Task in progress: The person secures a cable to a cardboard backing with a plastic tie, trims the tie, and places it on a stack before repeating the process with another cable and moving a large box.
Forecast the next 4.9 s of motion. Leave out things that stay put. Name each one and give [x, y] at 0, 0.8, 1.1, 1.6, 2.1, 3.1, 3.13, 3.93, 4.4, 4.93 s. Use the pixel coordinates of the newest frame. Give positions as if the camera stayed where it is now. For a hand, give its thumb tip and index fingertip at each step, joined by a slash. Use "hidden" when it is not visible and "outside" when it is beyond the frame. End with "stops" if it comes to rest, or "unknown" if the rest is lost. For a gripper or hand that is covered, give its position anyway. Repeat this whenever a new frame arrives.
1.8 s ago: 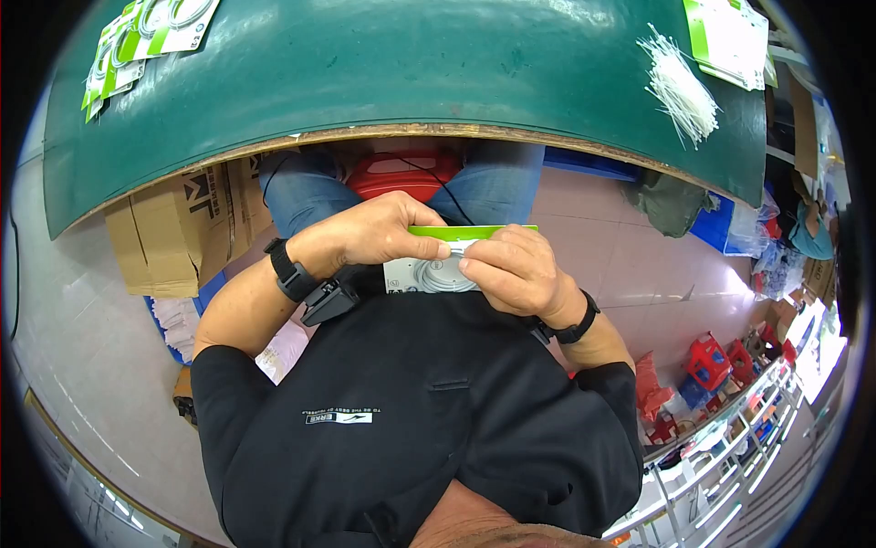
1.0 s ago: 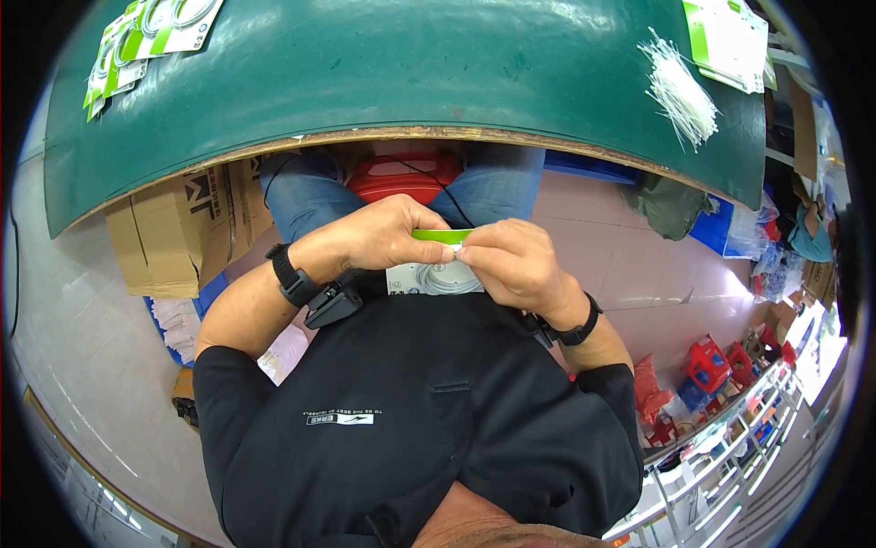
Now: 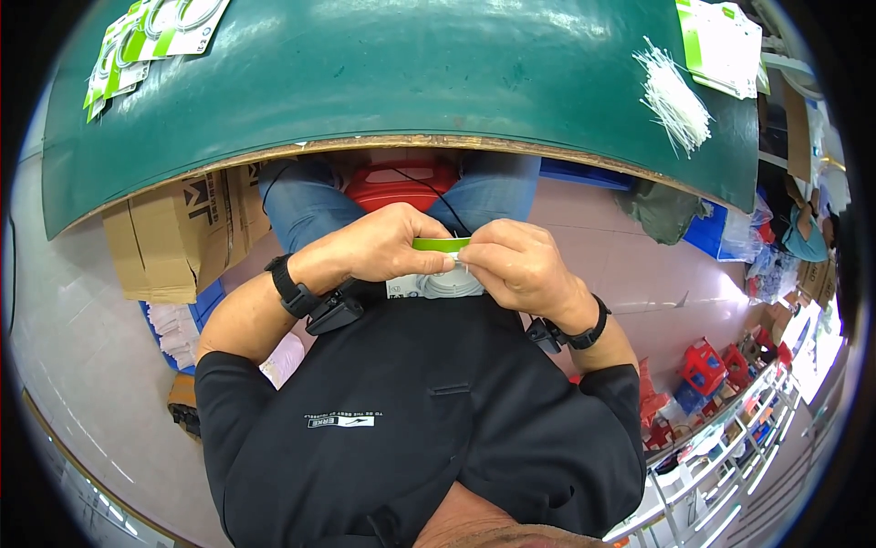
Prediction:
green and white card with coiled white cable: [450, 270] [462, 276] [461, 279] [460, 276] [465, 267] [444, 196] [443, 196] [420, 135] [426, 125] [388, 103]
white plastic zip tie: [457, 258] [443, 238] [443, 238] [444, 238] hidden hidden hidden hidden hidden [458, 111]
left hand: [452, 270]/[452, 259] [425, 279]/[433, 265] [425, 282]/[435, 268] [425, 279]/[434, 264] [429, 263]/[434, 235] [412, 206]/[407, 178] [412, 205]/[406, 178] [388, 165]/[374, 133] [393, 159]/[377, 132] [365, 130]/[346, 106]
right hand: [472, 262]/[470, 257] [458, 242]/[450, 224] [446, 248]/[443, 242] [450, 242]/[446, 228] [447, 259]/[449, 238] [463, 198]/[466, 181] [463, 196]/[465, 181] [425, 199]/[428, 186] [414, 200]/[416, 188] [484, 162]/[492, 145]

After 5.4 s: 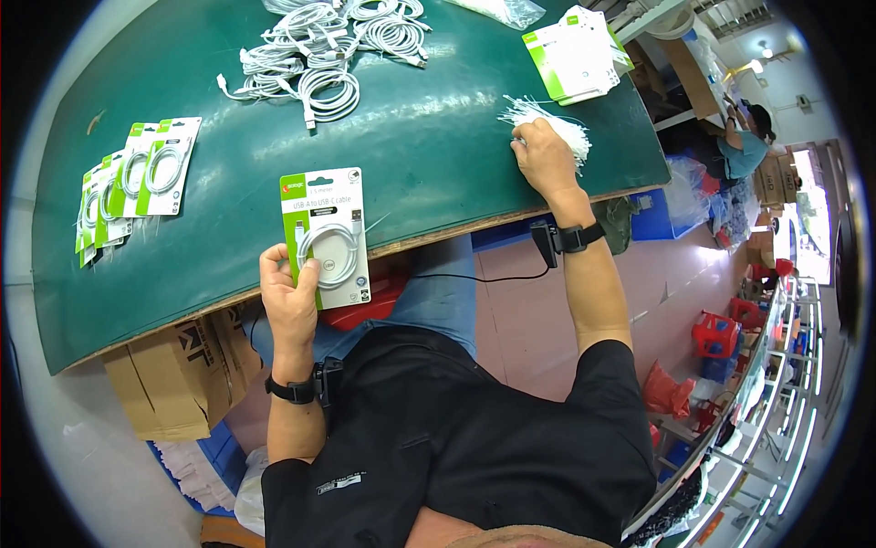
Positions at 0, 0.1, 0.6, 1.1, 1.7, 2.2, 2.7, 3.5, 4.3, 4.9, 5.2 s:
green and white card with coiled white cable: [326, 237] [325, 239] [333, 232] [326, 216] [335, 210] [310, 204] [268, 216] [262, 226] [270, 227] [277, 226] [290, 226]
white plastic zip tie: hidden hidden [560, 172] [486, 181] [384, 201] [378, 194] [335, 272] [336, 285] [340, 284] [339, 281] [344, 278]
white plastic zip tie: [376, 222] [376, 222] [381, 219] [368, 193] [377, 183] [344, 173] [292, 179] [285, 193] [299, 196] [309, 197] [328, 199]
left hand: [311, 261]/[293, 247] [312, 262]/[293, 247] [319, 256]/[301, 242] [321, 247]/[291, 230] [363, 271]/[351, 255] [332, 254]/[320, 240] [277, 267]/[280, 240] [260, 275]/[280, 247] [279, 279]/[280, 245] [288, 281]/[285, 250] [307, 282]/[292, 265]
right hand: [516, 142]/[516, 134] [514, 140]/[515, 134] [560, 139]/[556, 130] [386, 255]/[378, 250] [382, 247]/[381, 244] [387, 250]/[381, 244] [381, 273]/[371, 266] [389, 281]/[377, 274] [391, 281]/[379, 274] [389, 281]/[376, 274] [386, 278]/[373, 272]

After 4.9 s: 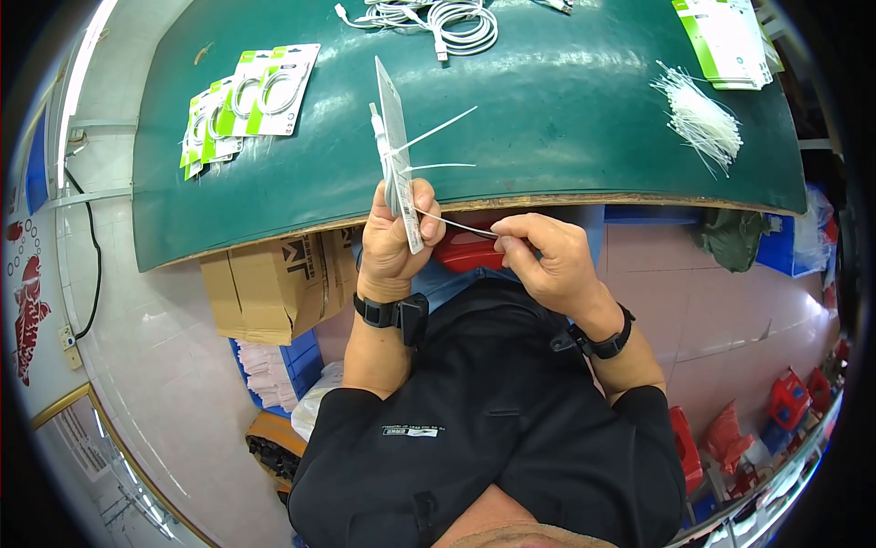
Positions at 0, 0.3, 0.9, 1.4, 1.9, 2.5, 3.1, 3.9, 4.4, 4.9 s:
green and white card with coiled white cable: [397, 156] [412, 158] [421, 152] [409, 146] [430, 148] [447, 149] [495, 191] [491, 221] [499, 232] [500, 240]
white plastic zip tie: [457, 225] [464, 222] [470, 219] [465, 216] [479, 230] [479, 233] [466, 275] [447, 285] [449, 288] [433, 249]
white plastic zip tie: [437, 130] [457, 136] [468, 131] [446, 112] [471, 119] [493, 126] hidden hidden hidden hidden
left hand: [401, 215]/[403, 181] [422, 219]/[409, 199] [433, 219]/[416, 199] [422, 204]/[405, 183] [439, 209]/[423, 190] [460, 209]/[451, 192] [475, 241]/[471, 190] [466, 259]/[471, 193] [473, 263]/[482, 198] [469, 246]/[468, 199]
right hand: [511, 236]/[499, 226] [508, 233]/[495, 222] [496, 225]/[484, 216] [481, 233]/[478, 213] [485, 224]/[482, 221] [517, 194]/[516, 183] [494, 233]/[488, 228] [489, 251]/[483, 241] [489, 256]/[483, 246] [492, 253]/[489, 241]

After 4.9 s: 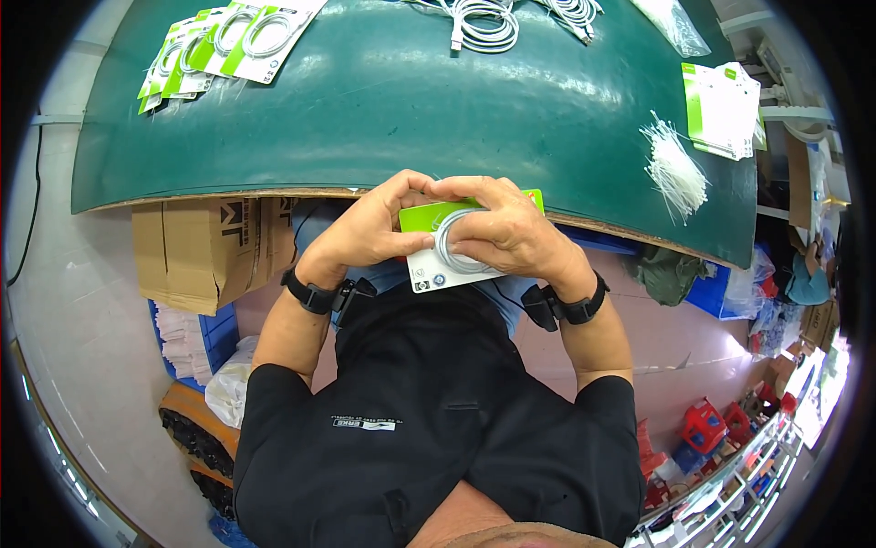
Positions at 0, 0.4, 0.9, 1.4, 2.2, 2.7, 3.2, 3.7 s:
green and white card with coiled white cable: [468, 241] [456, 227] [435, 196] [435, 195] [429, 269] [431, 274] stops
white plastic zip tie: [400, 238] [393, 201] [385, 154] [398, 137] [420, 202] [430, 245] [437, 266] [439, 267]
left hand: [434, 240]/[442, 193] [415, 216]/[415, 166] [426, 193]/[387, 142] [427, 188]/[412, 158] [423, 246]/[426, 223] [426, 250]/[429, 229] unknown
right hand: [459, 252]/[459, 240] [456, 229]/[458, 218] [450, 195]/[458, 187] [450, 196]/[459, 187] [444, 266]/[443, 259] [448, 283]/[447, 279] [449, 295]/[448, 292] [447, 299]/[445, 295]

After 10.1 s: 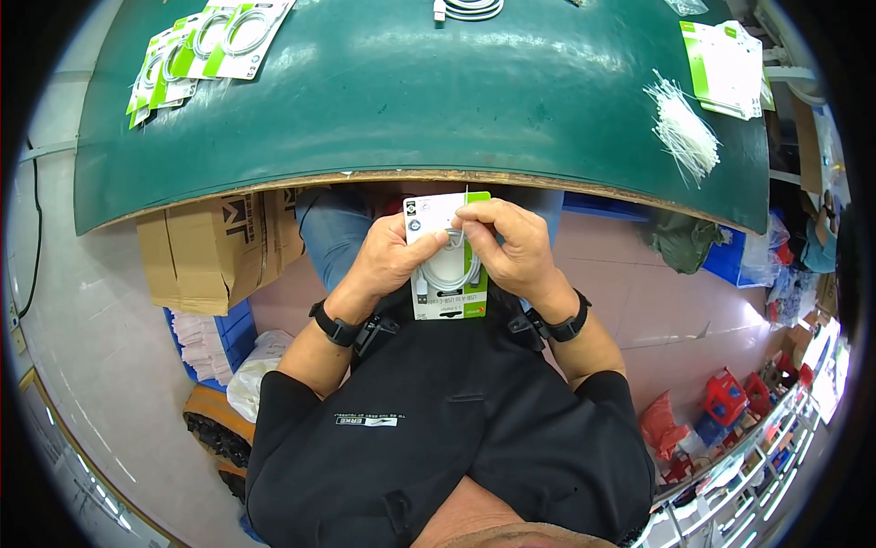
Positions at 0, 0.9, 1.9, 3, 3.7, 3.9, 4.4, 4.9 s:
green and white card with coiled white cable: [446, 258] [450, 259] [455, 258] [456, 253] [456, 261] [456, 262] [452, 268] [469, 278]
white plastic zip tie: [458, 226] [459, 242] [465, 248] [473, 234] hidden hidden hidden [473, 213]
left hand: [442, 235]/[452, 223] [448, 237]/[457, 229] [454, 242]/[461, 232] [457, 240]/[462, 229] [464, 248]/[468, 234] [464, 250]/[469, 235] [440, 253]/[453, 233] [457, 260]/[468, 243]
right hand: [464, 224]/[465, 215] [474, 245]/[464, 237] [473, 248]/[472, 241] [482, 242]/[474, 235] [480, 242]/[477, 237] [482, 243]/[479, 237] [462, 233]/[456, 215] [464, 219]/[464, 203]

